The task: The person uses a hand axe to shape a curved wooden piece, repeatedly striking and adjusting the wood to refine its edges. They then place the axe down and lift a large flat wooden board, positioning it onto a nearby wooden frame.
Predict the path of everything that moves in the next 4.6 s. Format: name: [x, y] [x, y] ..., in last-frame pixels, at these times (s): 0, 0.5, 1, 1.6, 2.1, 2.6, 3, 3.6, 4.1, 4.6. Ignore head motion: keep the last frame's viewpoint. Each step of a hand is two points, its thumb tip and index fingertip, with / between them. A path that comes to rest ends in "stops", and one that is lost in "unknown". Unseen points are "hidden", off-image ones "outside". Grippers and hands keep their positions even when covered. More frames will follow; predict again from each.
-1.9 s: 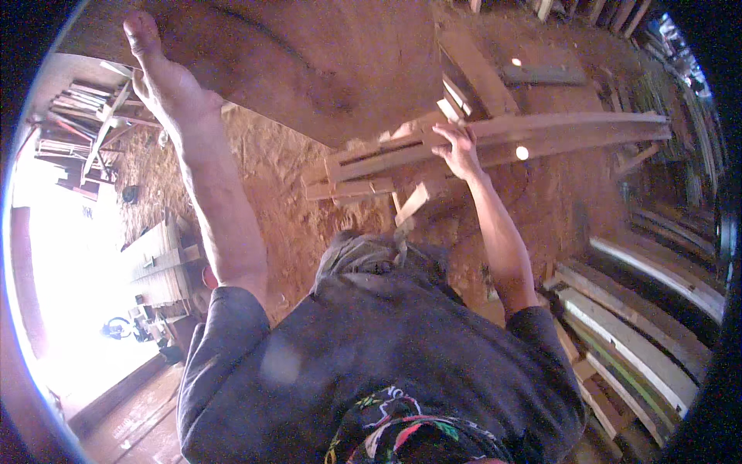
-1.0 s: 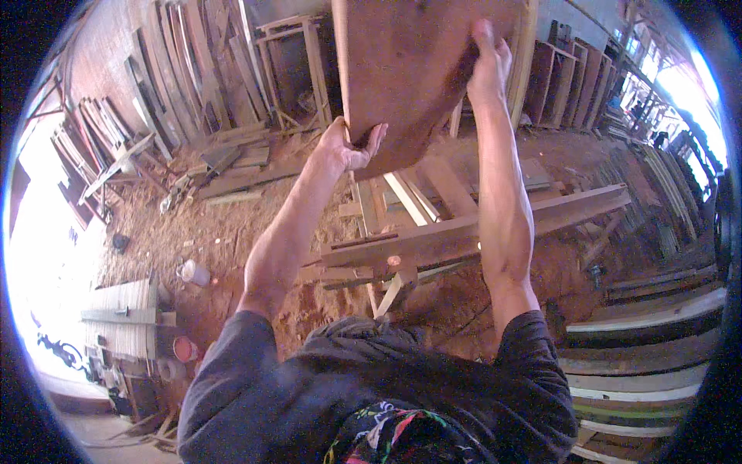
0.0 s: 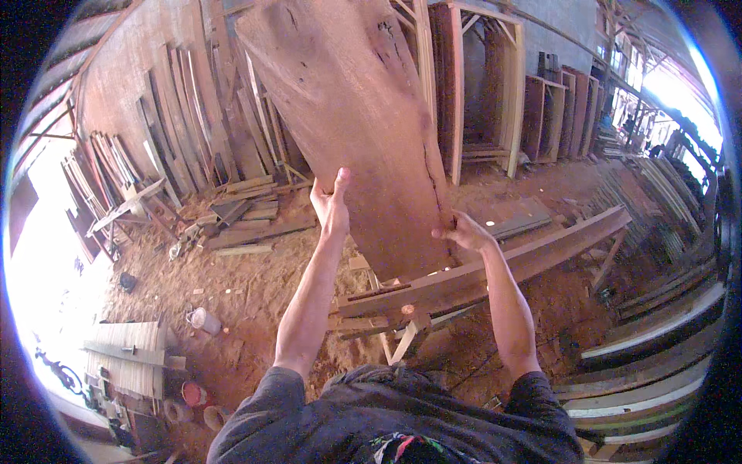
large flat wooden board: [359, 133] [357, 210] [348, 227] [358, 233] [384, 236] [374, 247] [375, 216] [367, 216] [373, 252] [375, 253]
left hand: [343, 168]/[337, 163] [313, 191]/[310, 188] [301, 210]/[303, 210] [321, 216]/[316, 213] [350, 218]/[341, 209] [325, 229]/[317, 225] [350, 236]/[341, 223] [355, 300]/[352, 290] stops
right hand: [432, 234]/[434, 221] [419, 271]/[422, 254] [408, 272]/[414, 256] [404, 284]/[407, 272] [409, 287]/[413, 273] [405, 292]/[409, 277] [410, 295]/[416, 278] [405, 294]/[414, 275] [399, 299]/[408, 275] [402, 297]/[408, 279]

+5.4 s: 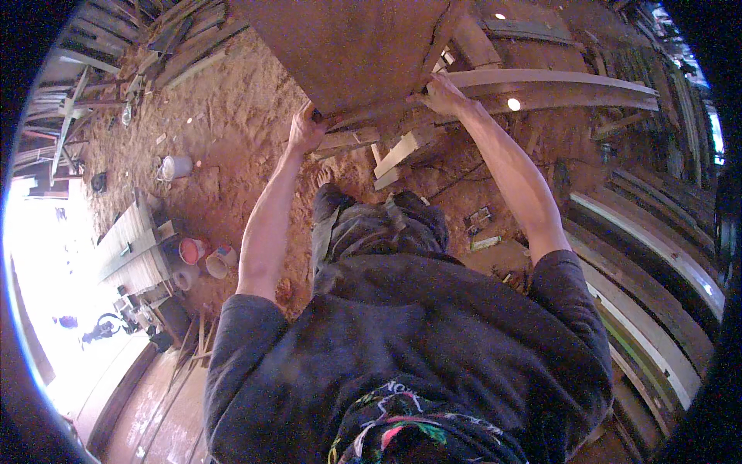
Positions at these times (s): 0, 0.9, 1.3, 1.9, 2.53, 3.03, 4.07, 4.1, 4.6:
large flat wooden board: [354, 41] [326, 32] [327, 43] [355, 47] [344, 48] [350, 57] [356, 65] [354, 62] [366, 53]
left hand: [336, 115]/[329, 102] [325, 109]/[318, 96] [322, 109]/[319, 90] [329, 109]/[329, 93] [335, 114]/[332, 93] [276, 42]/[266, 33] [307, 36]/[294, 23] [302, 38]/[290, 29] [320, 28]/[309, 14]
right hand: [409, 102]/[410, 75] [458, 40]/[455, 46] [429, 36]/[425, 47] [406, 100]/[406, 76] [409, 98]/[412, 82] [421, 85]/[415, 81] [432, 35]/[428, 41] [430, 34]/[425, 39] [437, 31]/[428, 32]

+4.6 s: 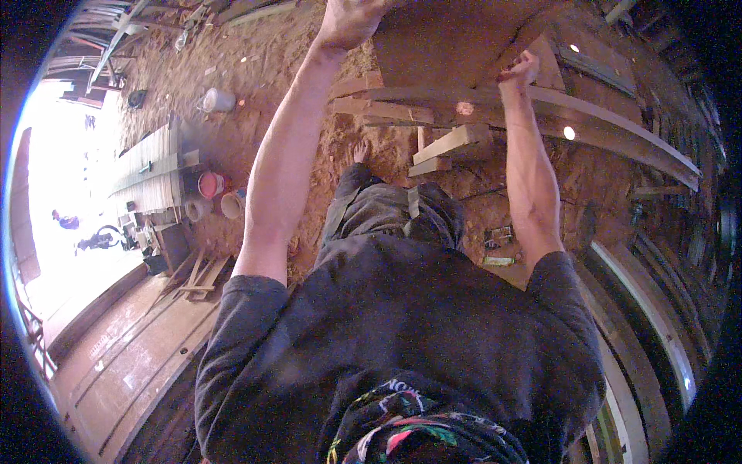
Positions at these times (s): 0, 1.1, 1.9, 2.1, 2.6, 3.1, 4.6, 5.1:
large flat wooden board: [446, 35] [398, 0] outside outside outside outside outside outside
metal try square with dark handle: hidden hidden [379, 319] [379, 319] [379, 319] [400, 304] [442, 350] [473, 235]
left hand: outside [404, 72]/[399, 55] [404, 87]/[409, 67] [395, 83]/[401, 64] [403, 80]/[408, 60] [399, 95]/[402, 77] [393, 121]/[392, 102] [384, 85]/[382, 67]
right hand: [517, 39]/[508, 37] [497, 227]/[491, 236] [408, 279]/[402, 279] [364, 289]/[361, 284] [389, 282]/[384, 281] [405, 306]/[408, 308] [454, 337]/[464, 339] [472, 233]/[479, 226]

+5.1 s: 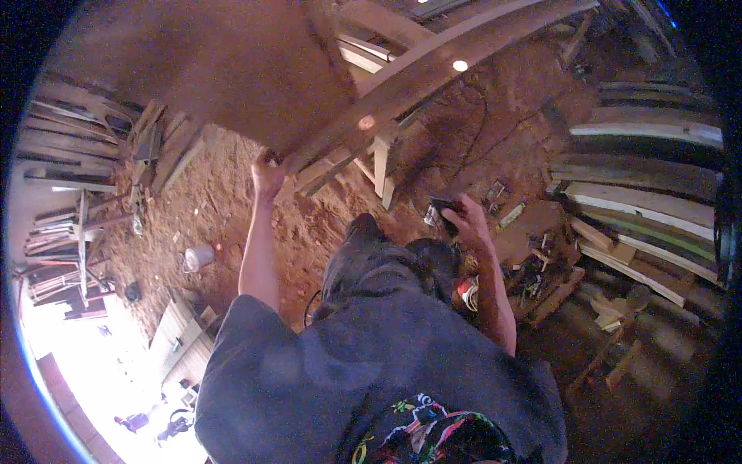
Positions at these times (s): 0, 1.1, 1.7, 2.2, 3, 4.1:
large flat wooden board: [226, 64] [343, 27] outside [352, 10] [379, 17] [363, 17]
metal try square with dark handle: [444, 212] [363, 97] [377, 98] [384, 101] [371, 141] [360, 120]
left hand: [291, 157]/[279, 145] [310, 144]/[295, 128] [314, 146]/[297, 126] [311, 148]/[298, 132] [319, 153]/[305, 133] [304, 148]/[297, 133]
right hand: [446, 211]/[449, 201] [364, 134]/[372, 128] [373, 136]/[379, 124] [375, 135]/[381, 122] [377, 137]/[388, 130] [349, 150]/[363, 148]

